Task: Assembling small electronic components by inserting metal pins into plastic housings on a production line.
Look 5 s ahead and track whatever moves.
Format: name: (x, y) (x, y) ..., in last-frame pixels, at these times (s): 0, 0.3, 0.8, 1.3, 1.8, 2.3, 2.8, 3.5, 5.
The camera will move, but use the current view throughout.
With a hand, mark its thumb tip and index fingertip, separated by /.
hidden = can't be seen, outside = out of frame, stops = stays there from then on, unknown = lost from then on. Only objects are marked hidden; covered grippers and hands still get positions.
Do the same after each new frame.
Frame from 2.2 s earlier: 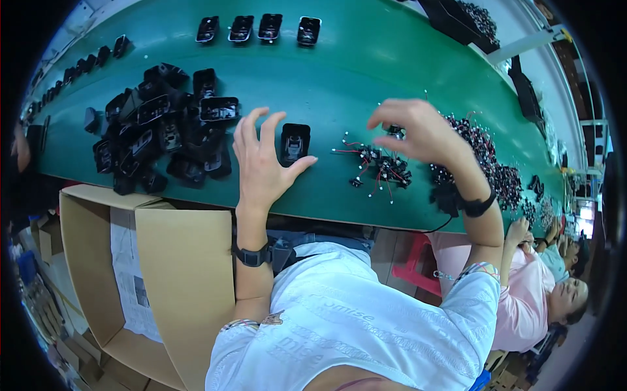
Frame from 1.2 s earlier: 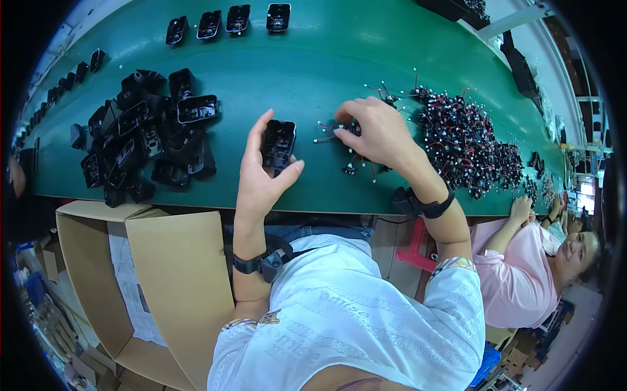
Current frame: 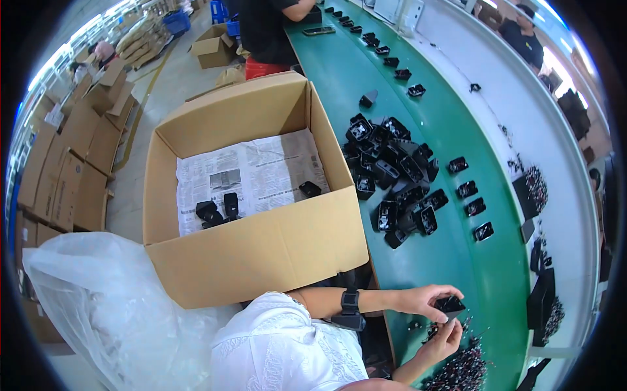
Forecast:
black plastic housing: (450, 304) (440, 320) (422, 321) (426, 331) (429, 325) (426, 330) (427, 326) (423, 312) (422, 322)
small wired circuit board: hidden hidden (433, 341) (439, 335) (439, 343) (422, 341) (430, 332) (429, 337) (416, 324)
left hand: (443, 324)/(463, 300) (429, 339)/(457, 309) (406, 340)/(441, 308) (413, 348)/(443, 315) (418, 342)/(449, 311) (422, 327)/(434, 321) (432, 312)/(441, 322) (429, 292)/(430, 306) (437, 296)/(432, 318)
right hand: (452, 323)/(452, 319) (441, 327)/(443, 324) (429, 338)/(434, 336) (435, 339)/(442, 338) (437, 343)/(443, 342) (419, 341)/(429, 342) (427, 334)/(437, 335) (424, 338)/(432, 339) (405, 332)/(423, 327)

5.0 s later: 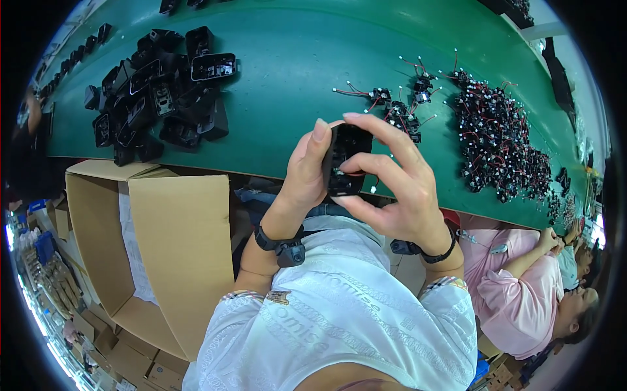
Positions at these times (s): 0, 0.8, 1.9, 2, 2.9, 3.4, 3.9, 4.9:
black plastic housing: (347, 159) (396, 141) (375, 143) (375, 143) (362, 143) (364, 131) (349, 133) (344, 153)
left hand: (313, 118)/(361, 130) (328, 124)/(352, 146) (370, 164)/(365, 115) (371, 164)/(365, 114) (370, 172)/(369, 123) (364, 164)/(365, 115) (361, 156)/(335, 88) (326, 174)/(342, 111)
right hand: (345, 195)/(353, 168) (431, 169)/(383, 126) (393, 166)/(376, 149) (393, 165)/(375, 147) (390, 147)/(376, 117) (377, 154)/(384, 110) (358, 173)/(367, 143) (353, 188)/(360, 157)

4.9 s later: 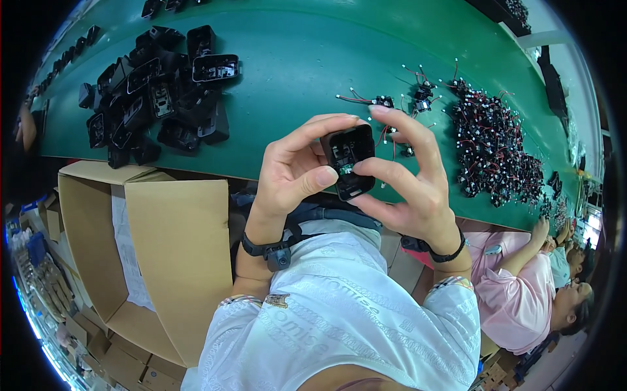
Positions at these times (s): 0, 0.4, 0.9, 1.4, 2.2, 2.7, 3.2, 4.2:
black plastic housing: (350, 161) (358, 158) (392, 122) (314, 39) (325, 83) (325, 132) outside outside
small wired circuit board: (346, 169) hidden hidden hidden hidden (301, 150) hidden hidden
left hand: (334, 183)/(349, 119) (362, 167)/(364, 114) (256, 128)/(262, 111) (267, 111)/(269, 86) (284, 81)/(319, 46) (260, 136)/(298, 72) (256, 98)/(250, 59) (215, 106)/(182, 98)
right hand: (356, 195)/(365, 165) (362, 200)/(364, 164) (425, 138)/(376, 100) (332, 52)/(306, 39) (330, 142)/(326, 97) (328, 178)/(312, 146) (337, 33)/outside (383, 63)/(375, 36)

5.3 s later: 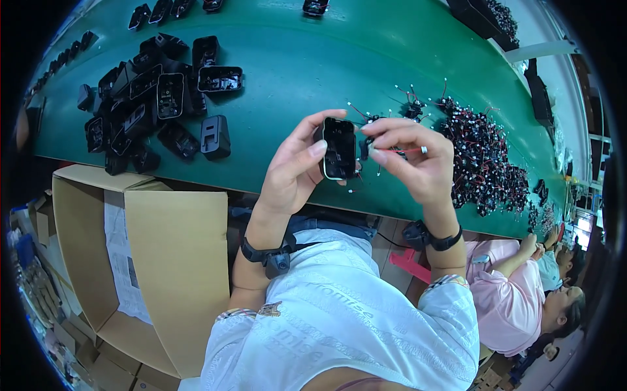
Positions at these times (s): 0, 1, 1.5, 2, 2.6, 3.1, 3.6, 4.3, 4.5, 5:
black plastic housing: (339, 149) (335, 162) (343, 148) (345, 160) (302, 205) (313, 202) (266, 167) (366, 9) (361, 6) (361, 6)
small wired circuit board: (368, 147) (343, 152) (330, 155) (327, 164) hidden hidden hidden hidden hidden hidden
left hand: (320, 142)/(338, 112) (345, 173)/(352, 126) (312, 153)/(337, 107) (318, 162)/(337, 107) (364, 153)/(364, 105) (364, 150)/(368, 108) (338, 124)/(317, 74) (253, 124)/(235, 109) (250, 127)/(229, 111) (262, 135)/(251, 115)
right hand: (375, 155)/(375, 144) (351, 176)/(356, 169) (346, 180)/(346, 155) (334, 194)/(342, 162) (359, 171)/(362, 145) (361, 174)/(364, 149) (359, 141)/(351, 113) (375, 22)/(380, 11) (384, 25)/(386, 8) (378, 176)/(380, 147)

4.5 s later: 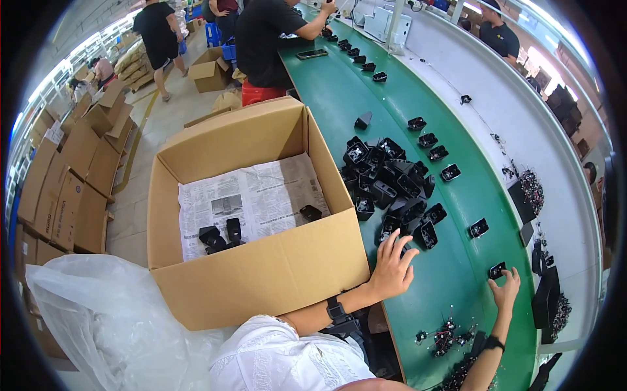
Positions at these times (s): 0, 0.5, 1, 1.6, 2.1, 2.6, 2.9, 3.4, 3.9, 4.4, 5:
black plastic housing: (398, 250) (400, 249) (399, 272) (415, 278) (443, 302) (446, 316) (446, 311) (430, 313) (431, 316) (429, 315) (456, 331)
small wired circuit board: hidden hidden (448, 339) (454, 326) (470, 323) (445, 323) (438, 322) (431, 323) (425, 323) (421, 316) hidden
left hand: (410, 268)/(415, 252) (408, 277)/(417, 264) (399, 277)/(414, 265) (402, 286)/(416, 274) (434, 296)/(446, 281) (437, 307)/(454, 297) (437, 320)/(450, 297) (425, 281)/(431, 313) (431, 286)/(426, 319) (425, 279)/(428, 304) (441, 310)/(432, 319)
right hand: (494, 283)/(505, 274) (420, 351)/(439, 337) (443, 344)/(450, 338) (450, 332)/(454, 327) (469, 328)/(475, 325) (443, 325)/(450, 325) (438, 326)/(445, 325) (429, 330)/(437, 327) (423, 329)/(432, 327) (409, 333)/(426, 323) (450, 353)/(449, 328)

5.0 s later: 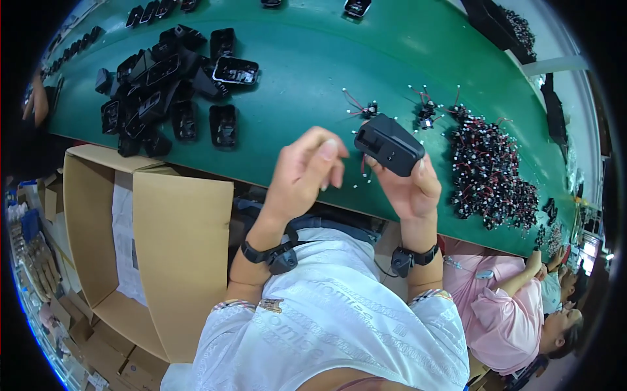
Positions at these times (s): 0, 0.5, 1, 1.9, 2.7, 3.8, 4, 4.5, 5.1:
black plastic housing: (389, 145) (366, 147) (335, 173) (400, 21) (387, 16) stops
black plastic housing: (223, 126) (223, 126) (223, 126) (222, 126) (232, 125) (296, 136) (302, 125) (329, 129) (344, 146)
small wired circuit board: hidden hidden hidden hidden hidden (403, 96) (405, 96) (394, 103) (370, 159)
left hand: (331, 141)/(343, 152) (357, 177)/(334, 110) (345, 193)/(351, 146) (244, 138)/(236, 126) (249, 132)/(229, 113) (313, 152)/(285, 104) (318, 145)/(291, 94) (343, 157)/(316, 100) (350, 181)/(332, 112)
right hand: (415, 175)/(383, 137) (409, 162)/(370, 140) (379, 184)/(348, 162) (395, 37)/(401, 26) (390, 54)/(395, 32) (402, 103)/(406, 95) (397, 101)/(408, 94) (387, 108)/(380, 102) (371, 172)/(379, 155)

